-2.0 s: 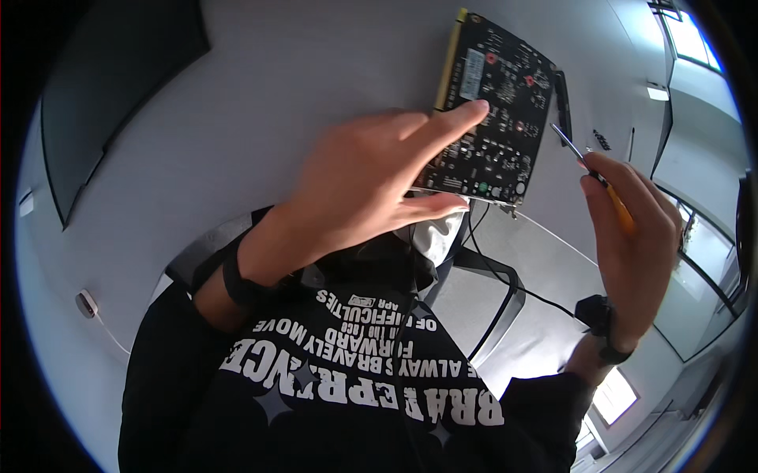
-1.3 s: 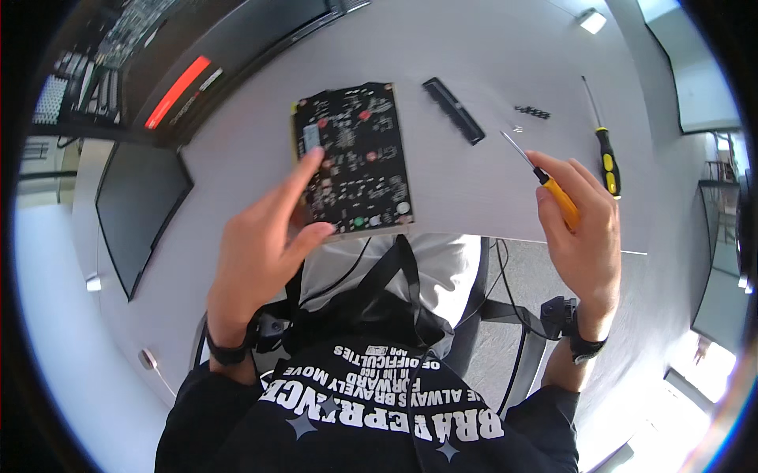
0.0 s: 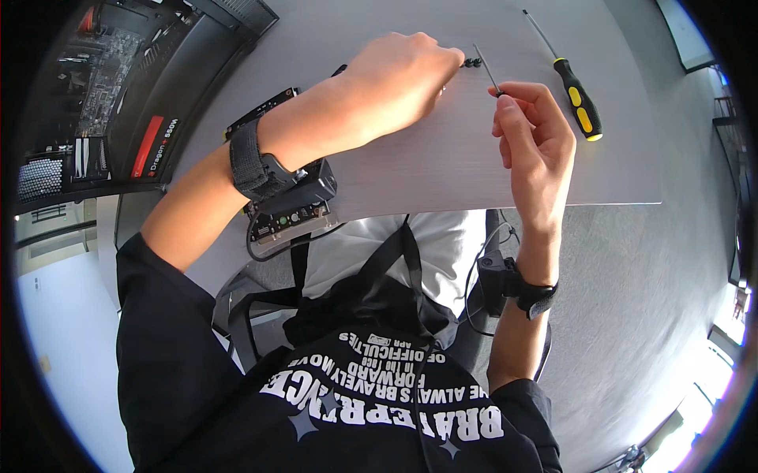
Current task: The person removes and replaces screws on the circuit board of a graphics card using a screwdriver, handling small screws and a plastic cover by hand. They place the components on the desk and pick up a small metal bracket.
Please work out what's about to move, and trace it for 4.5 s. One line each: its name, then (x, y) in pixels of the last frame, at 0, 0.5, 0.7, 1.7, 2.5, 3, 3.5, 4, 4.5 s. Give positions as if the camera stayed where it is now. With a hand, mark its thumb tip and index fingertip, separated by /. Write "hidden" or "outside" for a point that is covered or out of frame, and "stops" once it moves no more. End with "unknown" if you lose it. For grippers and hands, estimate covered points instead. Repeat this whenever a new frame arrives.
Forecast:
small yellow-handled screwdriver: (500, 96) (493, 130) (465, 181) (324, 246) (339, 237) (322, 233) (335, 228) (343, 163) (418, 111)
left hand: (435, 80)/(435, 72) (398, 54)/(391, 45) unknown
right hand: (503, 99)/(495, 92) (496, 137)/(494, 123) (457, 189)/(452, 160) (337, 257)/(303, 233) (367, 247)/(310, 215) (340, 235)/(300, 210) (351, 235)/(317, 213) (354, 195)/(346, 171) (434, 126)/(429, 107)

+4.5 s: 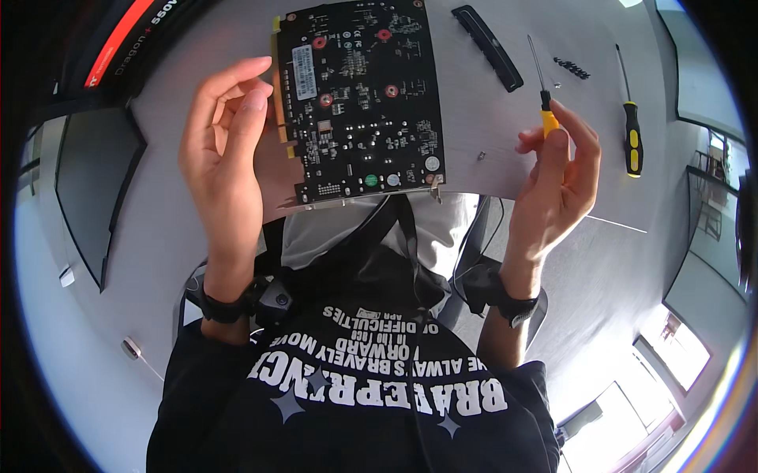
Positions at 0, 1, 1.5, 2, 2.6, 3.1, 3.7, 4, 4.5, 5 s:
small yellow-handled screwdriver: (546, 103) (597, 204) (615, 235) (605, 226) (517, 210) (512, 235) (497, 248) (504, 237) (467, 239) (493, 227)
small silver spring screw: (481, 155) hidden hidden hidden (363, 168) (373, 208) (390, 220) (397, 211) hidden hidden
right hand: (561, 128)/(557, 105) (608, 221)/(639, 199) (604, 237)/(634, 225) (585, 232)/(631, 215) (560, 235)/(577, 200) (590, 269)/(574, 214) (571, 279)/(558, 225) (552, 259)/(530, 205) (449, 247)/(432, 211) (438, 215)/(436, 200)

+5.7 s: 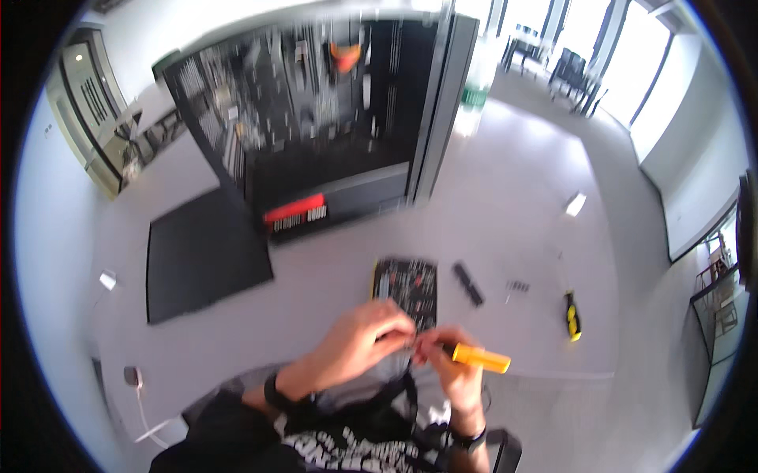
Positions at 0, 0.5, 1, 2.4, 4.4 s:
small yellow-handled screwdriver: (455, 351) (459, 349) (497, 333) (493, 336) (474, 386)
left hand: (408, 339)/(411, 330) (392, 319)/(397, 311) (405, 275)/(410, 271) (406, 277)/(417, 266) (413, 374)/(408, 367)
right hand: (426, 343)/(425, 336) (430, 342)/(429, 333) (477, 322)/(476, 316) (469, 331)/(469, 326) (456, 370)/(450, 378)

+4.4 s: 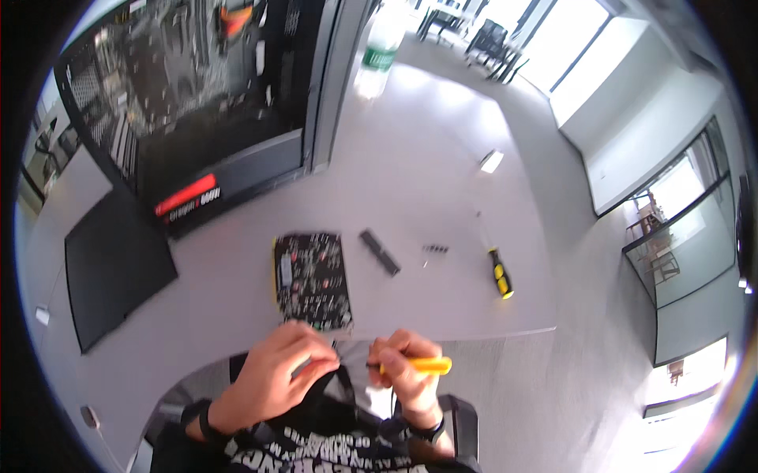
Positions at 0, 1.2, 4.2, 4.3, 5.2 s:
small yellow-handled screwdriver: (406, 367) (373, 251) (345, 219) (338, 218) (327, 220)
left hand: (337, 360)/(330, 353) (289, 315)/(285, 294) (340, 231)/(345, 212) (340, 234)/(345, 213) (321, 230)/(328, 216)
right hand: (382, 351)/(378, 360) (374, 245)/(381, 241) (356, 213)/(348, 196) (348, 212)/(345, 199) (347, 209)/(330, 192)

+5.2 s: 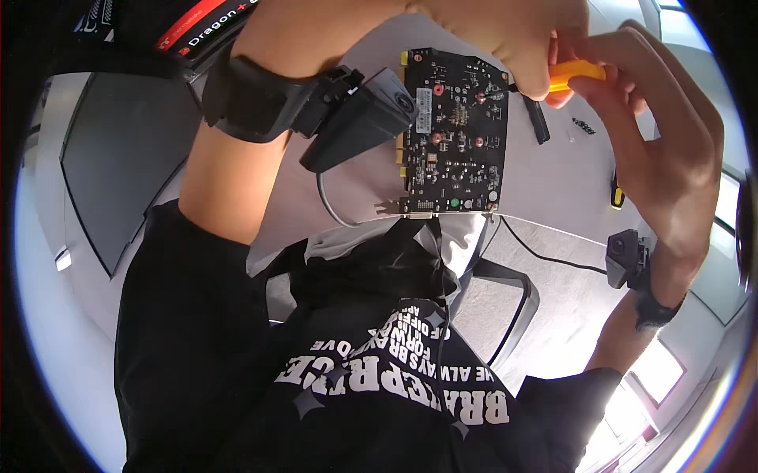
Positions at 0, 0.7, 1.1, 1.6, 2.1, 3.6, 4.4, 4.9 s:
small yellow-handled screwdriver: (547, 80) (551, 103) (522, 94) (532, 91) (530, 102) (532, 97) (534, 102) (523, 93)
left hand: (547, 99)/(533, 65) (553, 112)/(554, 85) (504, 115)/(516, 86) (534, 103)/(527, 86) (533, 111)/(526, 102) (547, 110)/(541, 82) (523, 108)/(528, 82) (515, 114)/(525, 86)
right hand: (587, 82)/(577, 46) (611, 121)/(605, 87) (578, 116)/(571, 82) (585, 112)/(580, 62) (577, 116)/(574, 89) (616, 119)/(608, 79) (600, 118)/(596, 81) (597, 115)/(589, 69)

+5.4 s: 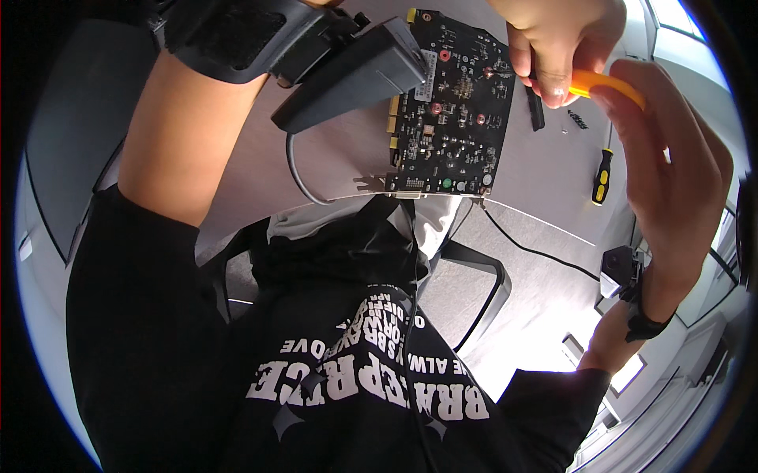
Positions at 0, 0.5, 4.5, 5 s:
small yellow-handled screwdriver: (559, 82) (542, 84) (548, 103) (550, 101)
small silver spring screw: (488, 72) (487, 72) (496, 85) (497, 86)
left hand: (523, 73)/(543, 58) (446, 46)/(444, 16) unknown
right hand: (621, 103)/(620, 69) (566, 107)/(572, 82) (581, 122)/(555, 83) (567, 118)/(551, 87)

